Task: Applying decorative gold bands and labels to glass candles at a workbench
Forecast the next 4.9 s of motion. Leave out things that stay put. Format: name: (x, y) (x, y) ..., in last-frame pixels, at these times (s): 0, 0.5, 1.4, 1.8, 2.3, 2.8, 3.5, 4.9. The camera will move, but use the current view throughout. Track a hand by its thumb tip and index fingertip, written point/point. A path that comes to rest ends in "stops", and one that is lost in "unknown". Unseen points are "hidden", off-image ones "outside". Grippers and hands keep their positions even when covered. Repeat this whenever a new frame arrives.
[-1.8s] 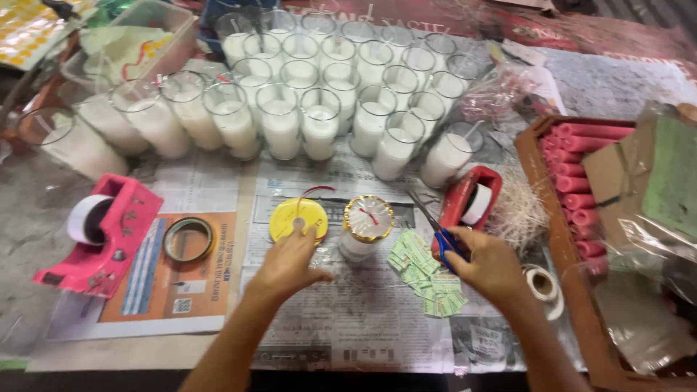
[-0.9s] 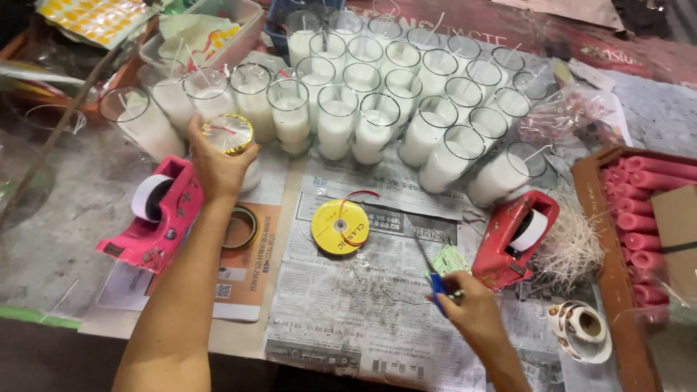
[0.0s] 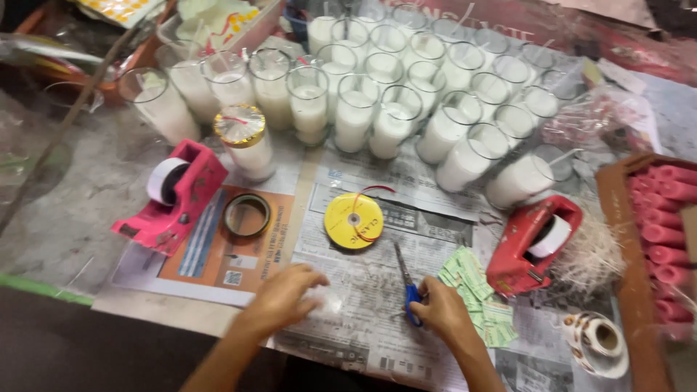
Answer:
white glass candle: (162, 107) (162, 107) (287, 151) (422, 222) (421, 223) (373, 193) (424, 211) (437, 212)
blue-handled scissors: (409, 287) (402, 278) (445, 283) (520, 293) (464, 329) (447, 313) stops
small metal scraper: hidden hidden hidden hidden (502, 220) (502, 220) (487, 222) (471, 230)
left hand: (320, 307)/(324, 275) (172, 117)/(94, 106) (301, 167)/(260, 114) (439, 247)/(410, 193) (414, 257)/(405, 196) (342, 185)/(382, 182) (445, 233)/(403, 191) (436, 217)/(430, 186)
right hand: (415, 307)/(420, 300) (414, 308)/(422, 301) (440, 293)/(439, 272) (489, 308)/(493, 273) (439, 334)/(439, 316) (424, 331)/(430, 319) (458, 236)/(464, 236) (470, 235)/(470, 229)

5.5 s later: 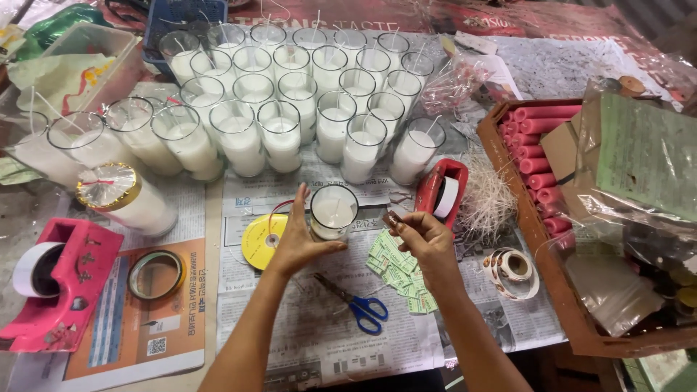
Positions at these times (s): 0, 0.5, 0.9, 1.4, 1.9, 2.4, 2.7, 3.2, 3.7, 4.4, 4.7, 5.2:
white glass candle: (332, 213) (346, 229) (363, 236) (342, 236) (343, 235) (342, 235) (342, 234) (341, 234) (341, 234) (312, 228) (327, 216) (333, 228)
small metal scraper: (392, 219) (367, 216) (384, 229) (384, 232) (386, 233) (385, 232) (387, 232) (385, 231) (388, 252) (370, 216) (386, 204) (395, 202)
left hand: (350, 251)/(305, 184) (356, 248)/(335, 204) (365, 251)/(355, 214) (370, 251)/(371, 218) (372, 252)/(375, 219) (370, 251)/(373, 217) (371, 250)/(373, 217) (370, 251)/(372, 217) (367, 251)/(366, 216) (269, 208)/(306, 205) (333, 216)/(304, 191) (339, 259)/(310, 210)
right hand: (398, 225)/(399, 221) (370, 223)/(369, 221) (390, 231)/(390, 229) (391, 236)/(392, 240) (394, 243)/(391, 245) (394, 238)/(392, 242) (393, 243)/(391, 246) (392, 239)/(390, 242) (397, 257)/(397, 258) (367, 223)/(369, 214) (382, 212)/(381, 198) (395, 254)/(390, 246)

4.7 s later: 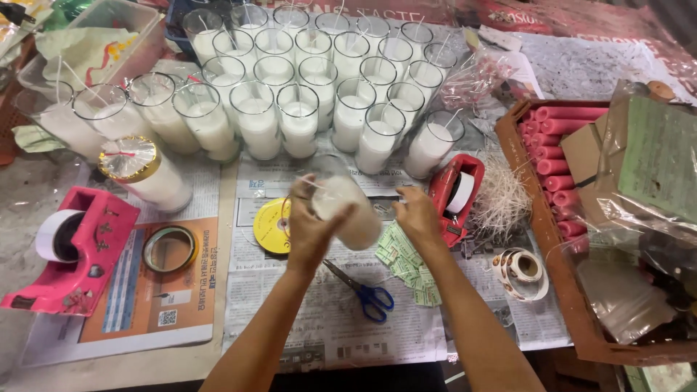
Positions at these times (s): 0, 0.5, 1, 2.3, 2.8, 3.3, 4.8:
white glass candle: (343, 204) (347, 217) (341, 223) (343, 223) (281, 221) (316, 214) (357, 210)
gold tape roll: (170, 249) (170, 249) (170, 249) (170, 249) (170, 249) (170, 249) (204, 243)
small metal scraper: (400, 196) (413, 193) stops
left hand: (349, 203)/(321, 177) (351, 248)/(324, 197) (341, 248)/(317, 194) (341, 250)/(322, 204) (273, 211)/(277, 196) (334, 225)/(300, 201) (212, 267)/(211, 253)
right hand: (395, 204)/(395, 190) (406, 247)/(402, 238) (338, 207)/(334, 202) (341, 211)/(338, 210) (458, 205)/(450, 195) (435, 220)/(429, 212) (385, 284)/(381, 275)

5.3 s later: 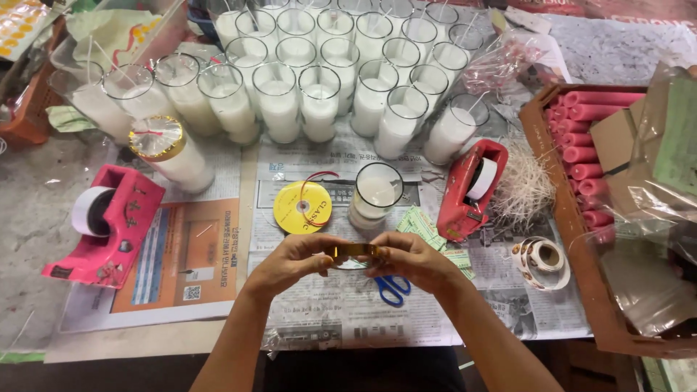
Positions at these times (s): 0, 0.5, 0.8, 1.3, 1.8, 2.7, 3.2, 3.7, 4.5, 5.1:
gold tape roll: (354, 256) (365, 258) (367, 258) (362, 242) (355, 235) (343, 235) (351, 231) (307, 198) (307, 190) (309, 186)
left hand: (335, 258)/(349, 245) (352, 264)/(363, 249) (356, 264)/(366, 249) (364, 268)/(363, 255) (366, 259)/(362, 250) (354, 251)/(349, 242) (362, 251)/(354, 248) (326, 217)/(311, 219) (328, 209)/(315, 210) (329, 207)/(317, 207)
right hand: (378, 249)/(364, 250) (385, 259)/(373, 257) (384, 256)/(375, 256) (399, 230)/(390, 224) (381, 231)/(376, 229) (364, 238)/(365, 224) (382, 228)/(382, 227) (404, 213)/(404, 213) stops

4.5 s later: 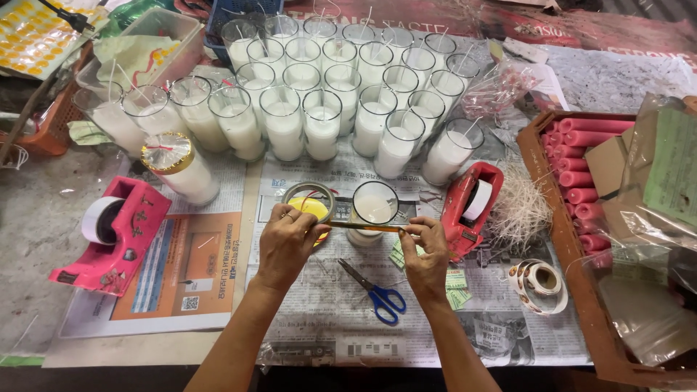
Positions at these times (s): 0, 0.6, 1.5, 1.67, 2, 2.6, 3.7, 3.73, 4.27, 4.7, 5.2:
white glass candle: (371, 212) (371, 212) (371, 212) (371, 212) (371, 212) (372, 210) (377, 222) (377, 222) (371, 227) (368, 226) (376, 227)
gold tape roll: (308, 205) (309, 201) (317, 203) (316, 204) (317, 204) (311, 192) (326, 213) (326, 213) (323, 184) (322, 200) (325, 218)
left hand: (328, 224)/(316, 224) (329, 223)/(318, 222) (334, 229)/(323, 226) (334, 229)/(323, 227) (334, 228)/(323, 226) (331, 214)/(319, 214) (357, 232)/(340, 237) (357, 232)/(340, 237) (338, 212)/(325, 206) (349, 225)/(334, 222) (358, 237)/(340, 241)
right hand: (402, 230)/(402, 230) (403, 227)/(404, 226) (404, 205)/(406, 203) (409, 215)/(404, 210) (401, 231)/(401, 199) (354, 231)/(391, 190) (352, 245)/(407, 204) (350, 242)/(405, 205) (351, 247)/(392, 203) (370, 254)/(376, 194) (353, 249)/(402, 214)

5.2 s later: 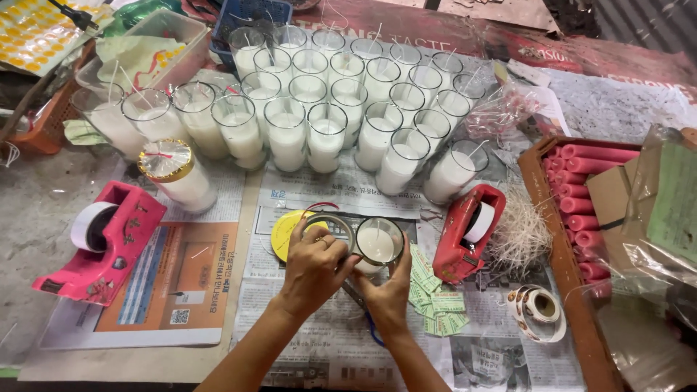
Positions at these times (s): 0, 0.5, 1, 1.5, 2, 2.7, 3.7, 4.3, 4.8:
white glass candle: (377, 246) (374, 242) (372, 242) (371, 243) (368, 242) (366, 243) (369, 243) (363, 248) (366, 244)
gold tape roll: (326, 235) (305, 216) (337, 202) (321, 237) (315, 237) (329, 202) (317, 231) (330, 191) (333, 204)
left hand: (358, 257)/(340, 260) (329, 243)/(313, 242) (348, 225)/(336, 220) (354, 257)/(335, 257) (348, 258)/(331, 258) (340, 227)/(330, 222) (347, 257)/(330, 251) (338, 219)/(330, 206) (341, 228)/(332, 221)
right hand: (352, 268)/(404, 234) (347, 258)/(397, 225) (360, 268)/(387, 215) (378, 273)/(380, 216) (344, 258)/(392, 230) (362, 270)/(374, 216) (346, 258)/(390, 224) (347, 269)/(369, 224) (367, 273)/(384, 207)

